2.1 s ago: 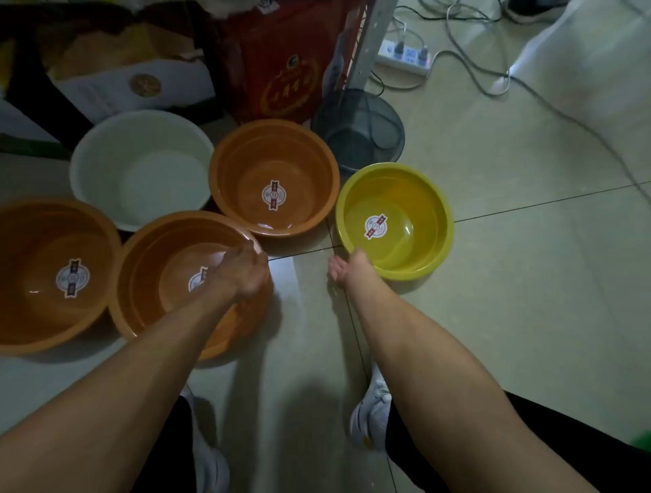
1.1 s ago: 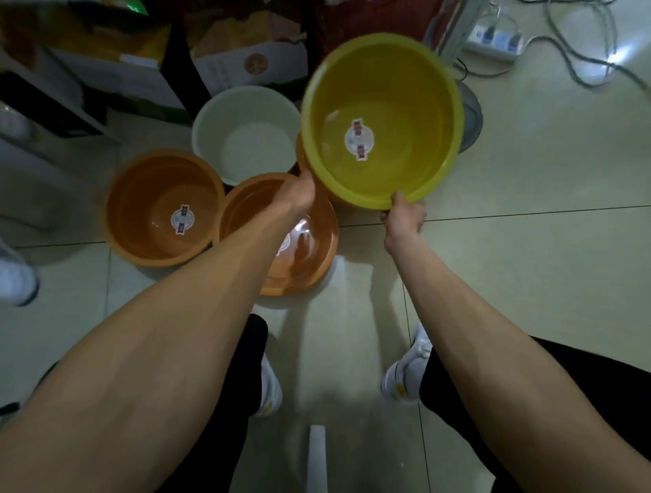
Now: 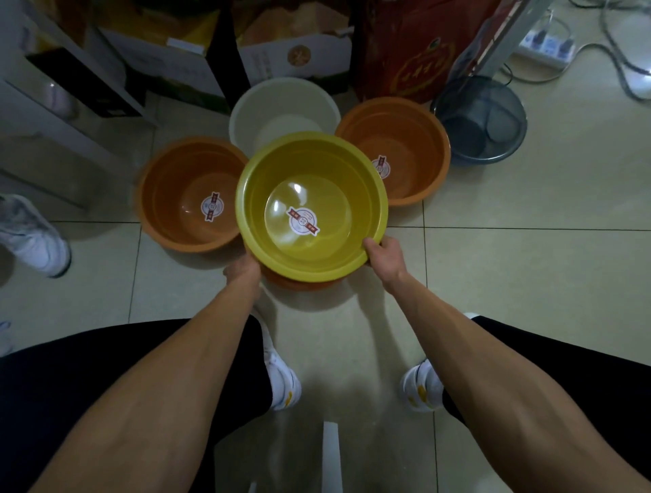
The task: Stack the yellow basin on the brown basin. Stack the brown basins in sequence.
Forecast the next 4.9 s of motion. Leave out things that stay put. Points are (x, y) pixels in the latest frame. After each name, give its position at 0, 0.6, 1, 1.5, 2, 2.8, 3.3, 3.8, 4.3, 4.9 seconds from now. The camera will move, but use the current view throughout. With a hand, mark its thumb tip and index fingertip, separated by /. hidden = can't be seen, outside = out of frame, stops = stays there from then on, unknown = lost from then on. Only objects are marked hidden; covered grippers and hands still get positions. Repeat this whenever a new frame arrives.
yellow plastic basin: (311, 206) (332, 200) (398, 142) (430, 223) hidden hidden hidden hidden hidden hidden
brown plastic basin: (300, 284) (249, 216) (289, 202) (311, 124) (359, 262) (354, 254) (353, 253) (337, 248) (318, 229) (334, 199)
brown plastic basin: (397, 150) (397, 150) (397, 150) (397, 150) (397, 150) (397, 150) (392, 133) (409, 140) (421, 168) (414, 194)
left hand: (248, 253)/(241, 267) (270, 233)/(272, 239) (263, 237)/(258, 230) (267, 214)/(255, 201) (301, 293)/(302, 284) (318, 272)/(283, 266) (310, 276)/(291, 273) (286, 274)/(287, 267) (266, 263)/(261, 254) (302, 255)/(296, 240)
right hand: (365, 244)/(359, 253) (387, 245)/(379, 246) (433, 220)/(428, 222) (454, 285)/(446, 284) (405, 310)/(397, 310) (403, 277)/(402, 283) (408, 184)/(404, 197) (425, 214)/(428, 217) (424, 243)/(426, 242) (414, 238)/(399, 262)

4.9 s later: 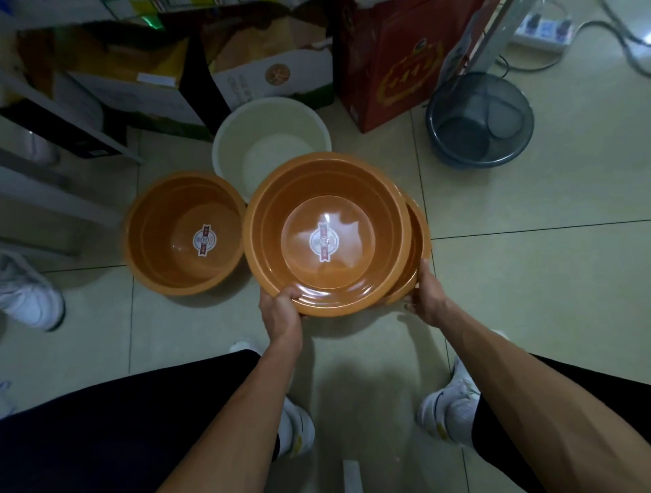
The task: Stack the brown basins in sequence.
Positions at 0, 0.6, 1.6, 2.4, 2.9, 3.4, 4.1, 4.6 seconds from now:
brown plastic basin: (327, 234) (363, 245) (359, 241) (422, 235) hidden hidden hidden hidden
brown plastic basin: (186, 233) (186, 233) (189, 235) (333, 247) (363, 238) (360, 243) (360, 243) (327, 176)
left hand: (300, 294)/(292, 277) (320, 283)/(302, 278) (213, 264)/(220, 266) (290, 305)/(286, 300) (329, 272)/(319, 271) (301, 269)/(313, 281) (307, 276)/(297, 265) (261, 213)/(248, 203)
right hand: (420, 257)/(407, 285) (450, 253)/(421, 268) (410, 262)/(412, 268) (413, 260)/(400, 276) (446, 235)/(421, 259) (413, 259)/(413, 268) (408, 264)/(421, 257) (397, 190)/(393, 200)

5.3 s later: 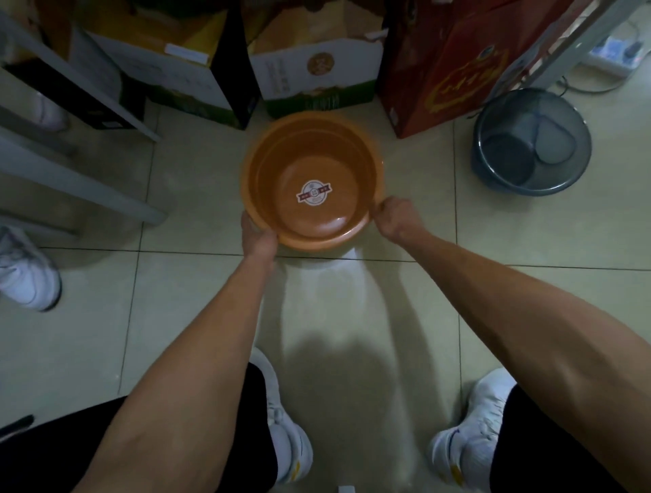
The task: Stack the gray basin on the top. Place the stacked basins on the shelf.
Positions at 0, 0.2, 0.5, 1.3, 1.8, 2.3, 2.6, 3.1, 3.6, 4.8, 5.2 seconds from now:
brown plastic basin: (313, 181) (322, 184) (365, 201) (374, 196) (386, 222) (394, 232) (387, 230) (387, 229) (387, 231) hidden hidden
translucent gray basin: (531, 141) (531, 141) (531, 141) (514, 167) (510, 150) (392, 233) (384, 231) (384, 229) (384, 231) hidden hidden
left hand: (284, 219)/(252, 208) (296, 235)/(268, 212) (341, 252)/(309, 225) (340, 250)/(308, 226) (374, 293)/(373, 288) (325, 230)/(336, 245) (333, 229)/(308, 219) (329, 224)/(312, 221) (336, 230)/(310, 224) unknown
right hand: (370, 200)/(381, 221) (422, 207)/(417, 216) (485, 200)/(498, 184) (490, 203)/(490, 206) (505, 230)/(524, 233) (447, 259)/(457, 252) (445, 238)/(457, 234) (438, 241)/(453, 232) (438, 243)/(454, 233) unknown

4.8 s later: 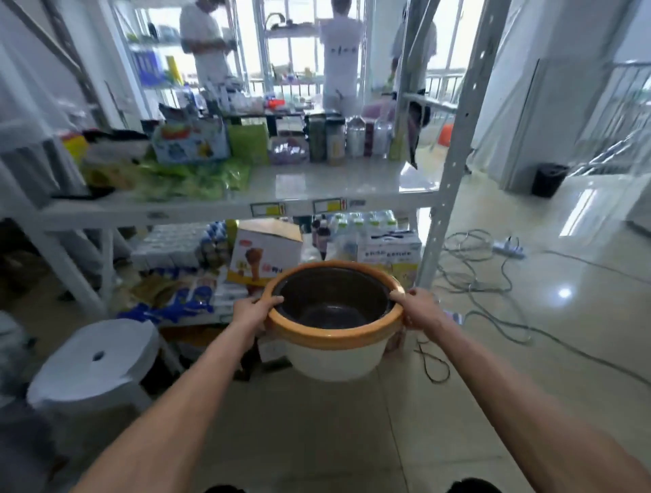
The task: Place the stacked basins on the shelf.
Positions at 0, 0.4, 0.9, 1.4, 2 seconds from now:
brown plastic basin: (335, 307) (331, 196) (332, 156) (320, 159) (320, 152)
white plastic basin: (335, 360) (333, 262) (332, 216) (320, 200) (319, 188)
translucent gray basin: (334, 299) (331, 184) (332, 145) (320, 152) (320, 145)
left hand: (283, 299)/(276, 305) (265, 191)/(252, 200) (259, 155)/(259, 153) (269, 161)/(274, 158) (273, 146)/(276, 151)
right hand: (389, 295)/(396, 306) (407, 191)/(414, 197) (403, 145)/(399, 153) (373, 150)/(364, 161) (369, 136)/(367, 152)

